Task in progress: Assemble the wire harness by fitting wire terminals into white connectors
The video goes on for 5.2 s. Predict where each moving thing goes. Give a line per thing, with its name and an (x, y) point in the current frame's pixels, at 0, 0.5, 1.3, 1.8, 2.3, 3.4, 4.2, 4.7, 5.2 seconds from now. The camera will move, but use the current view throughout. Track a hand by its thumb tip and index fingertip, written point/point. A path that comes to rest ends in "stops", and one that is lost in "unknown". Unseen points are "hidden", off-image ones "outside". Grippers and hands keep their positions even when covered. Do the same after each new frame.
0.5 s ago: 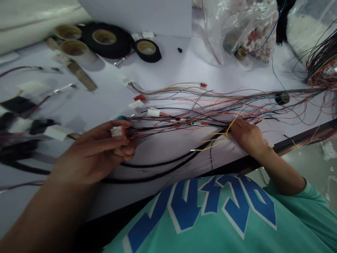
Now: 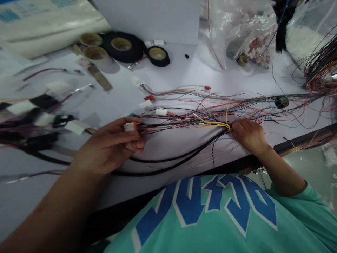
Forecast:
wire harness with white connectors: (187, 122) (195, 121) (197, 120) (197, 121) (197, 124) (197, 123) (191, 122) (185, 121) (184, 122)
left hand: (141, 137)/(141, 123) (144, 135)/(142, 121) (144, 134)/(142, 121) (145, 134)/(141, 120) (142, 134)/(143, 122) (143, 134)/(142, 121) (148, 130)/(145, 118) (147, 126)/(153, 115) (146, 125)/(154, 116)
right hand: (235, 127)/(232, 129) (268, 113)/(267, 113) (258, 119)/(253, 119) (260, 126)/(256, 126) (256, 140)/(259, 132) (240, 120)/(240, 126) (182, 146)/(184, 149) (152, 142)/(167, 147) (153, 146)/(153, 153)

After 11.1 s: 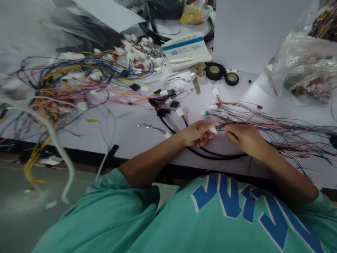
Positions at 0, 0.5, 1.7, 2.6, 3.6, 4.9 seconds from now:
wire harness with white connectors: (245, 126) (248, 129) (255, 124) (297, 136) (287, 136) (283, 138)
small black tape roll: (334, 141) (334, 141) (334, 141) (334, 141) hidden (325, 139)
left hand: (221, 119)/(216, 134) (223, 119)/(215, 117) (241, 101)/(242, 92) (309, 125)/(303, 120) (286, 122)/(284, 124) (303, 128)/(302, 124)
right hand: (228, 133)/(224, 135) (262, 134)/(261, 135) (256, 125)/(249, 129) (324, 109)/(310, 104) outside/(331, 112) outside/(319, 146)

